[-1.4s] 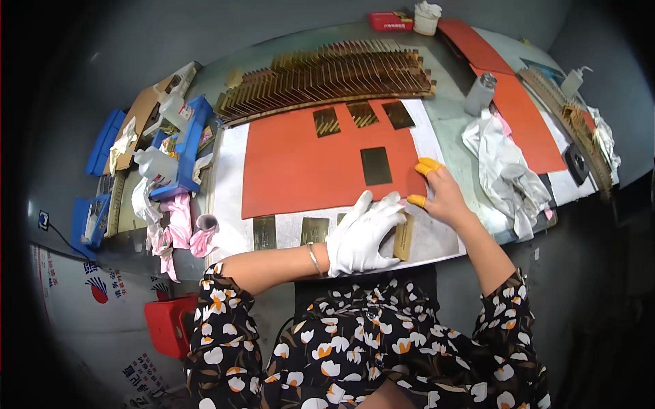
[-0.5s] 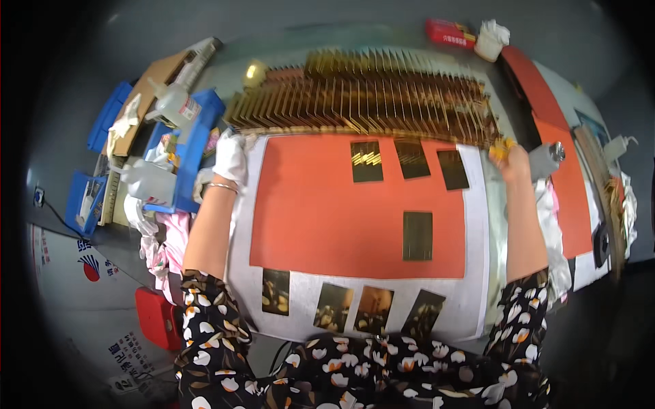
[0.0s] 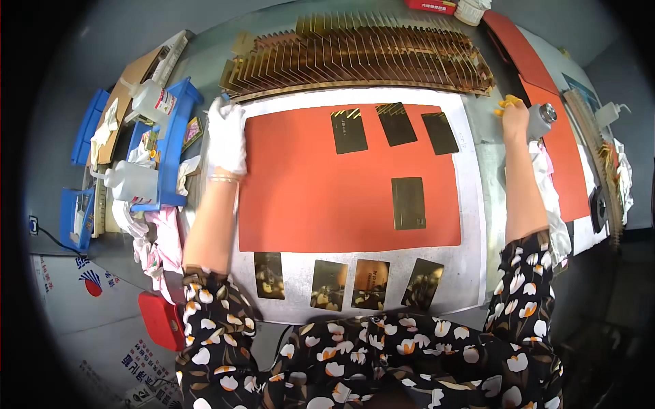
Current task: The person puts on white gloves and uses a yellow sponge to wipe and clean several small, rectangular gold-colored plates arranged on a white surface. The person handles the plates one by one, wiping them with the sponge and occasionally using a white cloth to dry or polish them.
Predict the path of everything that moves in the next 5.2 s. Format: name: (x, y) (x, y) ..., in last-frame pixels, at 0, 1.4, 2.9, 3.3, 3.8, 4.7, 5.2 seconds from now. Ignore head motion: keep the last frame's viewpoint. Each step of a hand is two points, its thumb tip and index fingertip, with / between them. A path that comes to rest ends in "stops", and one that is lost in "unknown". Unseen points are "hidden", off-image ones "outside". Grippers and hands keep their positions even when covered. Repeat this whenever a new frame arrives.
red mat: (350, 179) (350, 179) (350, 179) (340, 172) (340, 133) (347, 130) (347, 130)
gold plate: (349, 131) (303, 177) (273, 163) stops
gold plate: (396, 123) (396, 123) (251, 193) (236, 232) (233, 165) (446, 282) (487, 266)
gold plate: (440, 133) (428, 178) (401, 136) stops
left hand: (239, 107)/(223, 97) (297, 153)/(290, 163) (217, 178)/(230, 182) (215, 222)/(221, 222) (215, 160)/(226, 163) (460, 265)/(451, 270) (391, 303)/(405, 245)
right hand: (504, 104)/(501, 96) (422, 203)/(436, 158) (440, 237)/(450, 201) (441, 237)/(450, 201) (429, 178)/(439, 144) (450, 310)/(470, 244) (475, 288)/(510, 211)

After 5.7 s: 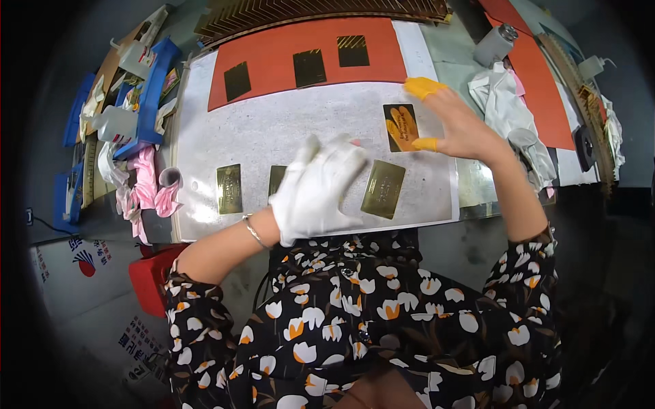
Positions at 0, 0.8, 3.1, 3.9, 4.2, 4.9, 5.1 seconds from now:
red mat: (307, 59) (307, 59) (307, 59) (307, 59) (307, 59) (298, 66) (297, 72)
gold plate: (383, 189) (361, 165) (357, 149) stops
left hand: (358, 215)/(365, 156) (324, 205)/(317, 145) (274, 55)/(257, 75) (194, 55)/(201, 49) (191, 63)/(197, 49) (213, 98)/(212, 90) (213, 101)/(208, 94)
right hand: (418, 143)/(410, 87) (369, 191)/(359, 142) (441, 132)/(442, 112) (466, 28)/(458, 24) (475, 39)/(468, 35) (416, 85)/(417, 66) (418, 90)/(417, 72)

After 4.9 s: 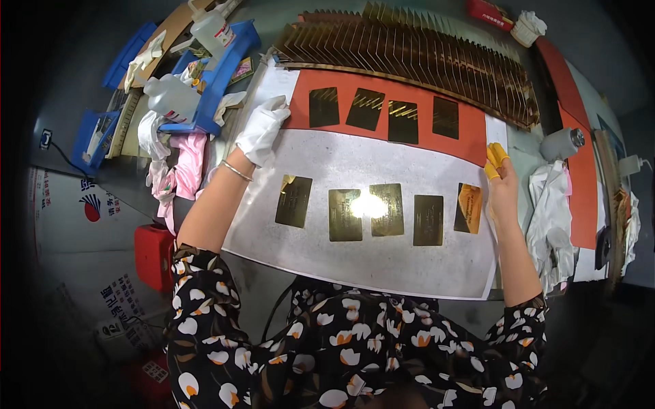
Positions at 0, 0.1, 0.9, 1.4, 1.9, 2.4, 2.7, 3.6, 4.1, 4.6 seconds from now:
round cloth-wrapped wiping pad: hidden hidden (550, 240) (556, 281) (441, 273) (280, 166) (281, 164) (482, 293) (502, 274) (501, 271)
left hand: (288, 109)/(286, 98) (289, 113)/(283, 101) (378, 231)/(357, 111) (518, 307)/(539, 237) (461, 283)/(466, 260) (266, 128)/(272, 135) (267, 121)/(276, 125) (379, 293)/(388, 257) (301, 186)/(328, 167) (300, 180)/(324, 168)
right hand: (488, 167)/(492, 147) (489, 172)/(492, 153) (546, 245)/(570, 238) (545, 281)/(550, 269) (436, 301)/(445, 286) (477, 173)/(480, 153) (482, 167)/(488, 148) (509, 290)/(490, 252) (498, 270)/(498, 252) (496, 269)/(497, 252)

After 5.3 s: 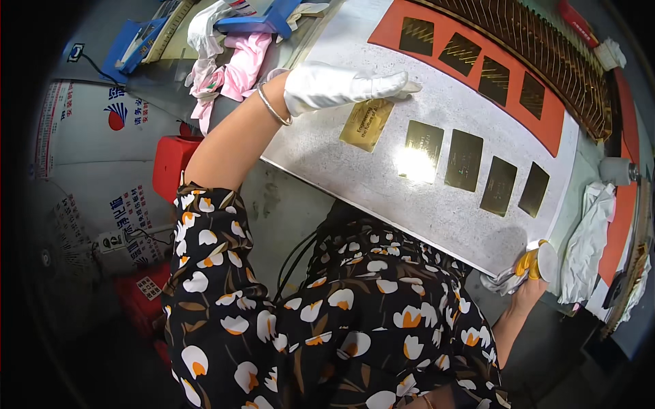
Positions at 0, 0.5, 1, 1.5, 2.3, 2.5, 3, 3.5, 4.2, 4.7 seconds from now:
round cloth-wrapped wiping pad: (538, 263) (538, 263) (538, 263) (541, 262) (539, 261) (539, 260) (536, 260) (533, 261) (527, 259) (500, 286)
left hand: (401, 88)/(416, 90) (414, 88)/(426, 91) (406, 84)/(418, 87) (429, 83)/(450, 101) (493, 137)/(492, 130) (506, 152)/(512, 139) (520, 158)/(521, 148) (559, 188)/(552, 171) (563, 212)/(559, 175) (485, 307)/(525, 266)
right hand: (534, 260)/(539, 243) (534, 260)/(540, 242) (536, 259)/(540, 242) (534, 258)/(539, 242) (532, 258)/(536, 240) (530, 257)/(536, 239) (526, 257)/(533, 240) (521, 259)/(529, 241) (516, 261)/(519, 246) (486, 282)/(470, 276)

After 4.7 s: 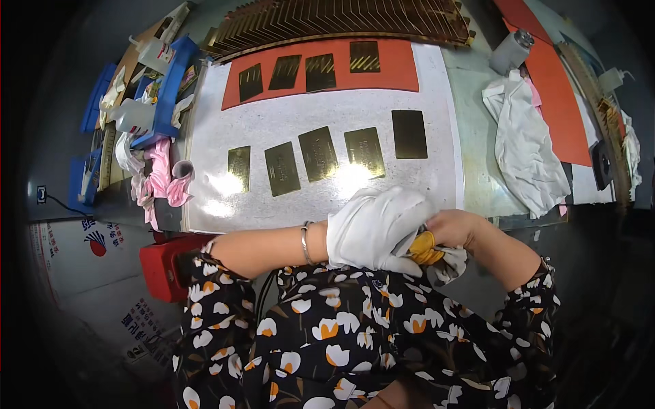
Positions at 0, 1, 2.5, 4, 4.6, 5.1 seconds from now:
round cloth-wrapped wiping pad: (420, 240) (154, 131) (133, 81) (373, 128) hidden hidden
left hand: (410, 269)/(430, 207) (151, 142)/(134, 128) (151, 107)/(137, 111) (158, 98)/(149, 77) (511, 141)/(521, 138) (522, 139)/(528, 135)
right hand: (403, 244)/(389, 246) (150, 115)/(148, 119) (131, 74)/(124, 73) (359, 87)/(344, 89) (516, 155)/(520, 150) (544, 173)/(550, 172)

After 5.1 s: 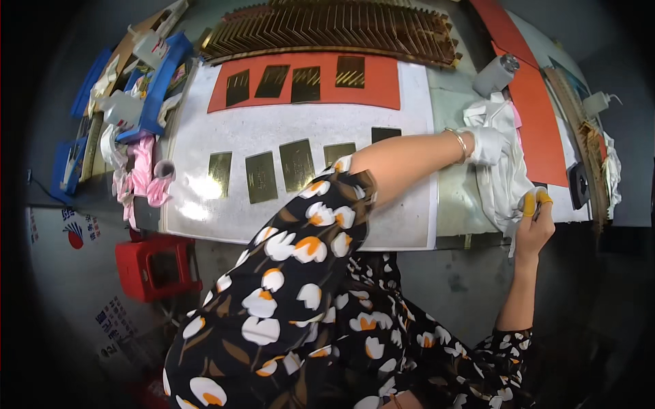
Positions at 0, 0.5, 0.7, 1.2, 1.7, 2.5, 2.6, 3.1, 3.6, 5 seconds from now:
round cloth-wrapped wiping pad: hidden hidden hidden hidden (397, 148) (391, 142) (390, 144) (390, 165) (389, 186) (337, 171)
left hand: (501, 167)/(508, 164) (280, 113)/(265, 68) (266, 107)/(251, 71) (346, 197)/(342, 130) (370, 181)/(360, 124) (379, 174)/(374, 123) (379, 174)/(375, 124) (379, 179)/(377, 125) (358, 182)/(360, 122) (328, 183)/(328, 123)
right hand: (520, 201)/(526, 200) (489, 201)/(496, 200) (490, 185)/(497, 186) (492, 176)/(500, 177) (397, 142)/(407, 138) (387, 148)/(397, 141) (387, 149)/(397, 143) (384, 166)/(397, 164) (382, 188)/(398, 188) (334, 172)/(350, 169)

